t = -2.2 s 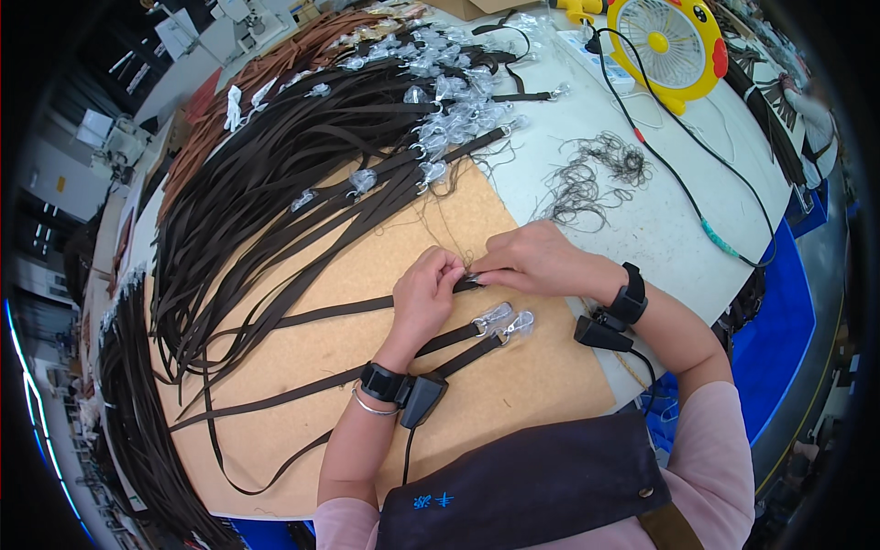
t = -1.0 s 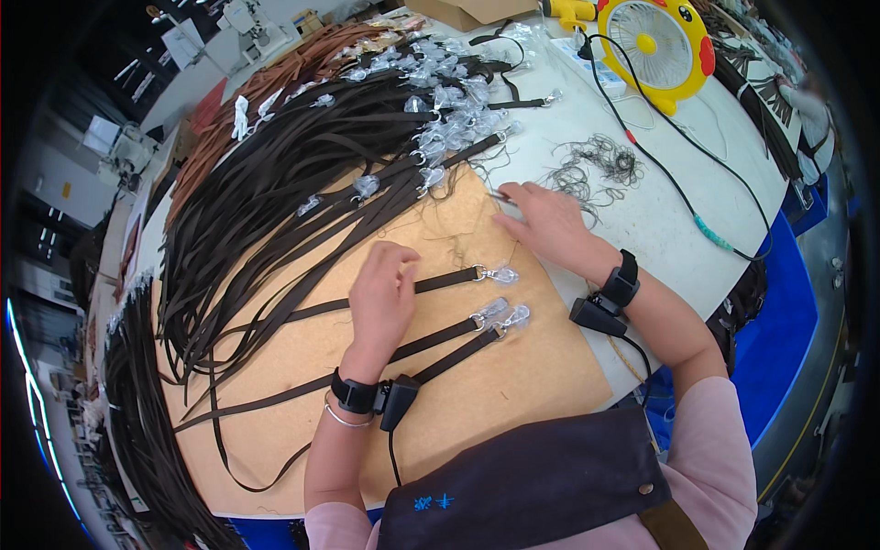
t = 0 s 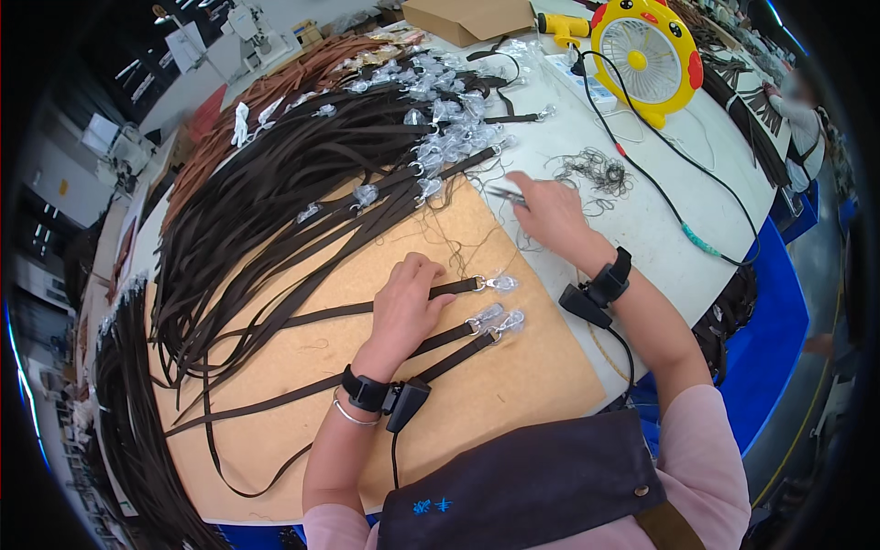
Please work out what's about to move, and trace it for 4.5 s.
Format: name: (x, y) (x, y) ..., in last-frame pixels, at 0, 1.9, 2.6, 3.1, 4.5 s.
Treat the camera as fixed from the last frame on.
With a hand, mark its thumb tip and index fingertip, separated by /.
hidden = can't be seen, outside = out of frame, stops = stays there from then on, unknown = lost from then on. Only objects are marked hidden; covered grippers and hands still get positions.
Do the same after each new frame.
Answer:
small metal thread snips: (509, 195) (505, 243) (466, 303) (466, 304) (470, 311)
left hand: (445, 295)/(440, 276) (453, 306)/(450, 302) stops
right hand: (511, 207)/(510, 195) (490, 251)/(494, 242) (479, 315)/(477, 301) (479, 313)/(475, 302) (480, 318)/(474, 309)

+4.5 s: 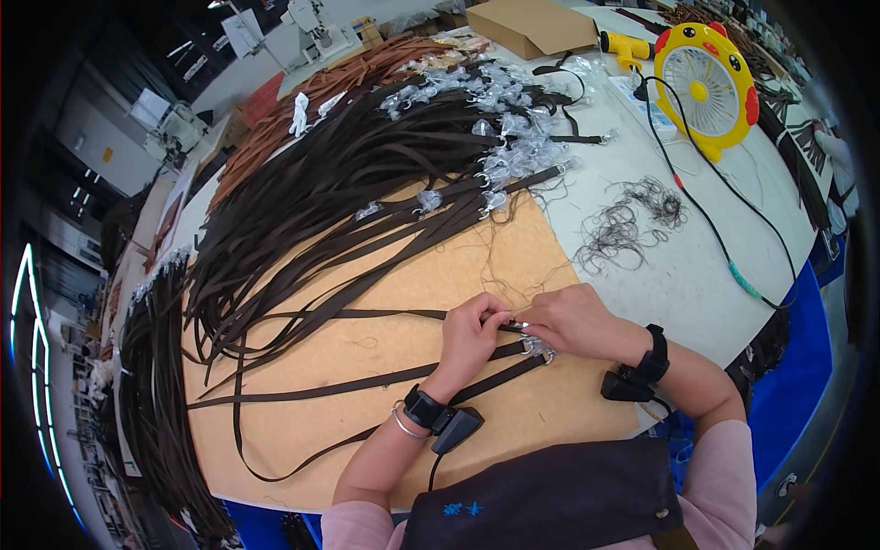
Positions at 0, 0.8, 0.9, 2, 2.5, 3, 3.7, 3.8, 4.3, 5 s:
small metal thread snips: (521, 326) hidden hidden (527, 281) (556, 298) (528, 309) (527, 314) (527, 315) (524, 315) (536, 291)
dark brown strap with clasp: (389, 313) (376, 335) (370, 338) (411, 347) stops
dark brown strap with clasp: hidden hidden hidden (366, 327) (390, 332) (393, 327) (397, 327) (397, 326) (396, 324) (396, 319)
left hand: (505, 313)/(503, 315) (434, 344)/(434, 331) (429, 353)/(429, 341) (424, 335)/(442, 317) (514, 322)/(509, 307) (504, 316)/(500, 312) (507, 315)/(502, 314) (507, 315)/(503, 313) (496, 322)/(495, 320) (492, 308)/(493, 306)
right hand: (531, 333)/(525, 323) (528, 304)/(502, 291) (542, 298)/(515, 285) (541, 284)/(536, 275) (552, 310)/(547, 297) (537, 323)/(533, 305) (537, 326)/(534, 313) (537, 326)/(539, 315) (535, 325)/(534, 316) (536, 312)/(535, 294)

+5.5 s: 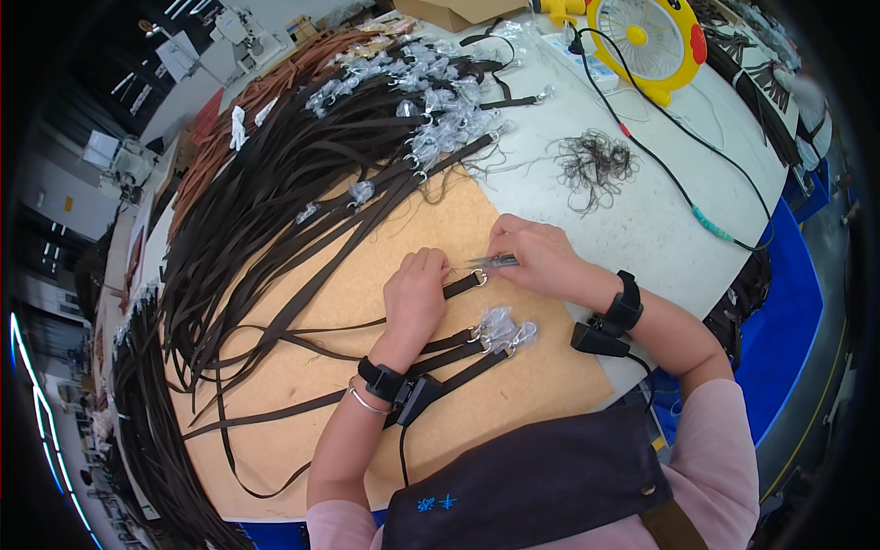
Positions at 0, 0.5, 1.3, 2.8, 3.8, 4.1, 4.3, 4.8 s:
small metal thread snips: (495, 260) (492, 260) (488, 264) (472, 282) (427, 275) (458, 249) (530, 179) (415, 231)
dark brown strap with clasp: (341, 329) (336, 317) (340, 315) (343, 311) (310, 333) (311, 327) (310, 337) (398, 362)
left hand: (444, 267)/(440, 265) (439, 276)/(432, 260) (456, 279)/(453, 278) (452, 281)/(450, 281) (402, 311)/(392, 281) (393, 312)/(390, 306) (397, 335)/(402, 318) (368, 255)/(359, 234)
right hand: (494, 268)/(494, 256) (491, 273)/(490, 269) (486, 281)/(481, 262) (484, 287)/(490, 282) (427, 289)/(426, 273) (451, 270)/(457, 265) (527, 194)/(529, 184) (434, 228)/(414, 216)

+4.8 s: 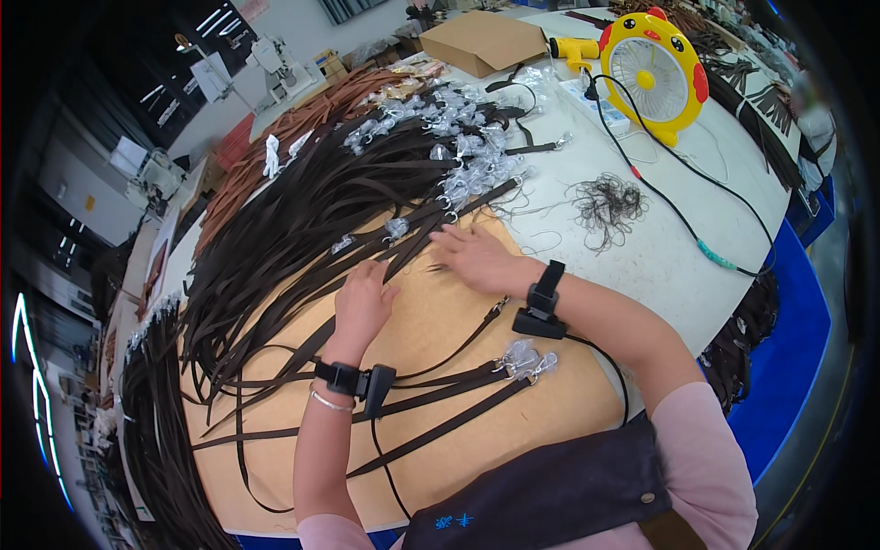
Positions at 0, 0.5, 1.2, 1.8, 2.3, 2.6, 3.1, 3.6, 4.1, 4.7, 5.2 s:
small metal thread snips: (440, 267) (463, 288) (502, 327) (527, 272) (513, 312) (522, 287) (510, 312) (507, 292) (507, 289) (504, 316) (502, 316)
dark brown strap with clasp: hidden (336, 338) (346, 348) (366, 366) (415, 354) (374, 362) (378, 366) stops
dark brown strap with clasp: hidden hidden (340, 346) (368, 358) (362, 331) (349, 328) stops
left hand: (397, 288)/(389, 268) (390, 294)/(386, 282) (444, 287)/(438, 264) (455, 325)/(464, 320) (427, 267)/(420, 263) (441, 291)/(437, 270) (491, 335)/(484, 317) (499, 327)/(491, 309) (489, 317)/(486, 313) stops
right hand: (458, 265)/(439, 253) (553, 237)/(541, 220) (506, 331)/(494, 331) (518, 275)/(510, 275) (514, 322)/(510, 314) (517, 296)/(518, 286) (508, 321)/(508, 311) (497, 306)/(506, 298) (496, 301)/(497, 290) (518, 325)/(512, 312) (516, 324)/(513, 313)

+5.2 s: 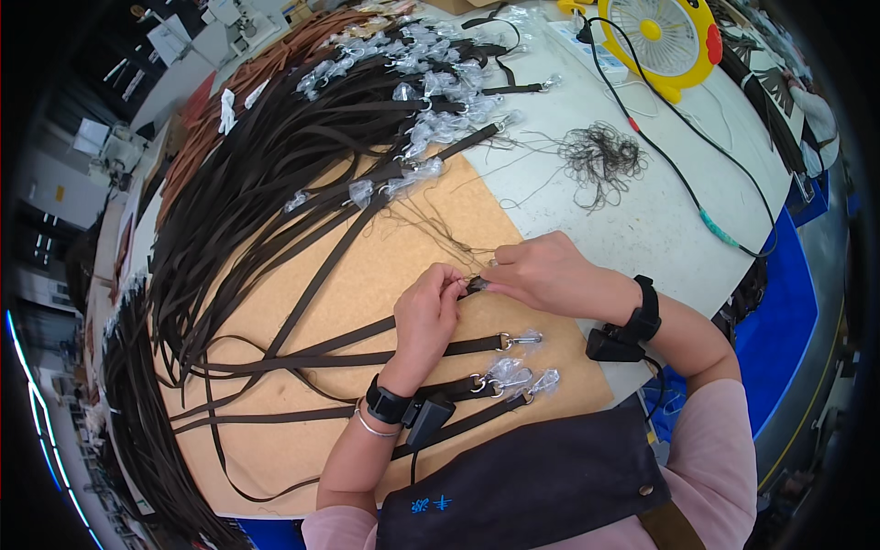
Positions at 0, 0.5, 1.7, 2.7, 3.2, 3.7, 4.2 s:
small metal thread snips: (480, 282) (477, 281) (473, 283) (513, 232) (472, 272) (463, 282) (488, 252)
right hand: (495, 292)/(492, 278) (492, 292)/(502, 284) (487, 292)/(498, 285) (514, 251)/(512, 239) (479, 285)/(467, 264) (476, 287)/(466, 273) (483, 275)/(476, 253)

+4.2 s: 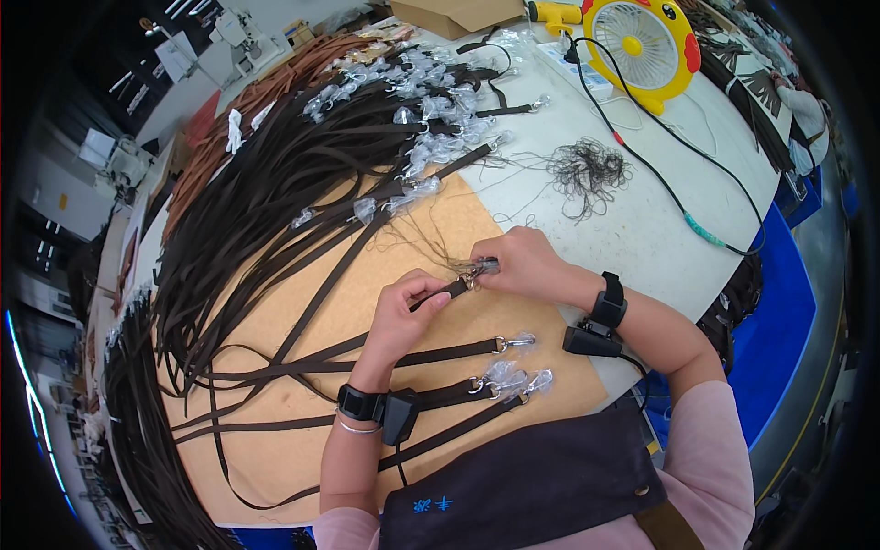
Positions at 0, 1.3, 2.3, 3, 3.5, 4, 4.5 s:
small metal thread snips: (483, 264) (506, 266) (466, 290) (471, 310) (469, 314) (471, 314) (468, 321)
left hand: (449, 300)/(450, 292) (434, 312)/(431, 312) (462, 330)/(457, 315) (455, 309)/(452, 312) (457, 310)/(454, 313) (452, 312)/(448, 317) (453, 316)/(449, 320)
right hand: (479, 286)/(472, 265) (491, 279)/(490, 276) (467, 304)/(467, 294) (484, 316)/(479, 301) (482, 320)/(478, 309) (484, 323)/(485, 312) (478, 326)/(478, 314)

